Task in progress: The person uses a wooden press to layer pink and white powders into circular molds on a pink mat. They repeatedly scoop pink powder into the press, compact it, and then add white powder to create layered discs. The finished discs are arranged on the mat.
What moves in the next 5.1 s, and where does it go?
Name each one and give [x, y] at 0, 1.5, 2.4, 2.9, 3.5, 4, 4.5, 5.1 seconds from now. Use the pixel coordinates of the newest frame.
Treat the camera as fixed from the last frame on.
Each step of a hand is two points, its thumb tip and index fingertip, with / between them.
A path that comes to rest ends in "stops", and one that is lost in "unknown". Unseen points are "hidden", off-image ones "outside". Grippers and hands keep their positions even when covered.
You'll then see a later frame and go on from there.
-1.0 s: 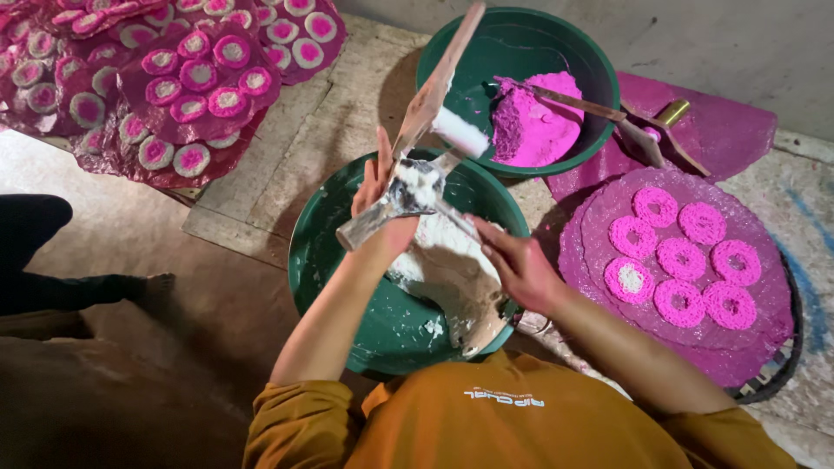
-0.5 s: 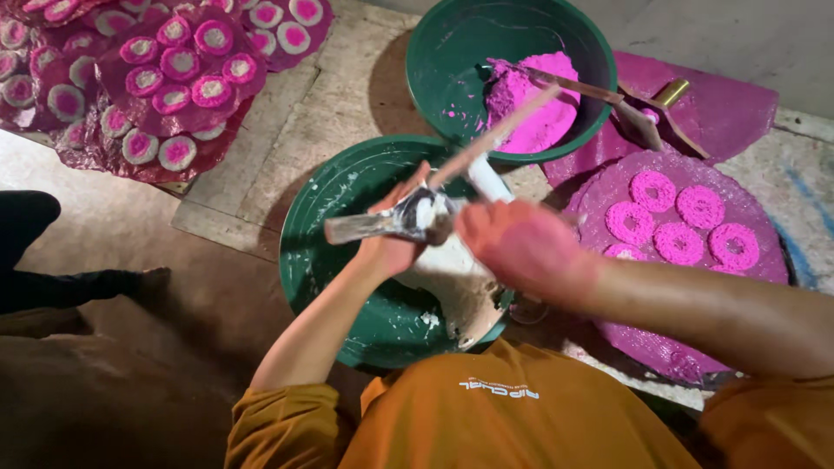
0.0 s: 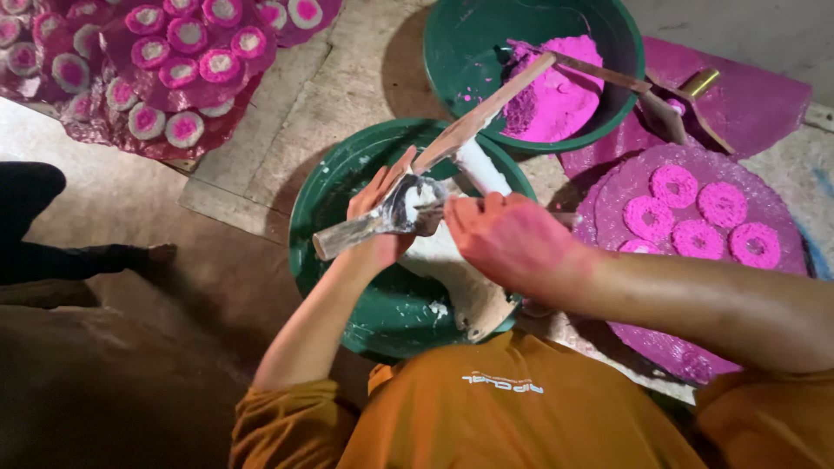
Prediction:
wooden lever press with brass nozzle for white dough: [414, 195] outside outside outside outside outside outside [789, 313]
wooden spatula smeared with white dough: [437, 206] [540, 285] stops
round tray with pink mat and eight pink rings: [691, 254] [691, 254] [691, 254] [691, 254] [691, 254] [693, 269] [722, 284] [820, 283]
left hand: [420, 208]/[409, 153] outside [766, 203]/[791, 212] [817, 170]/outside [767, 144]/[786, 154] [644, 178]/[633, 169] [637, 329]/[602, 300] [698, 213]/[754, 197]
right hand: [478, 223]/[461, 197] outside outside outside outside outside outside outside/[788, 358]

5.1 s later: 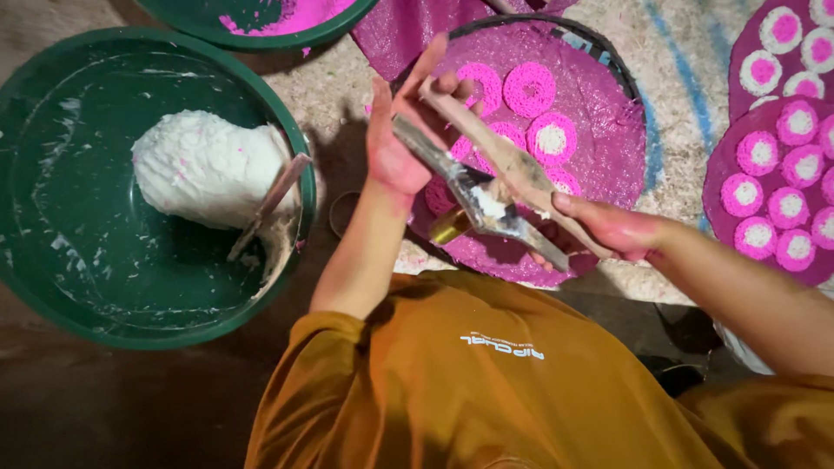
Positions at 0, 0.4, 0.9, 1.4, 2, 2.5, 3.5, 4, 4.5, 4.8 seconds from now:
wooden lever press with brass nozzle for white dough: [502, 186] [493, 168] [511, 181] [547, 187] [502, 129] [453, 91] [499, 41] [555, 50] [536, 51] outside
left hand: [375, 92]/[434, 61] [375, 73]/[405, 98] [405, 74]/[429, 92] [470, 83]/[488, 109] [391, 6]/[417, 31] outside/[364, 4] outside outside outside [384, 71]/[390, 54]
right hand: [561, 197]/[531, 226] [544, 186]/[538, 216] [566, 195]/[538, 235] [601, 214]/[587, 246] [555, 151]/[551, 189] [499, 112]/[501, 139] [546, 62]/[546, 101] [598, 69]/[593, 99] [581, 79]/[561, 110] [649, 49]/[652, 65]

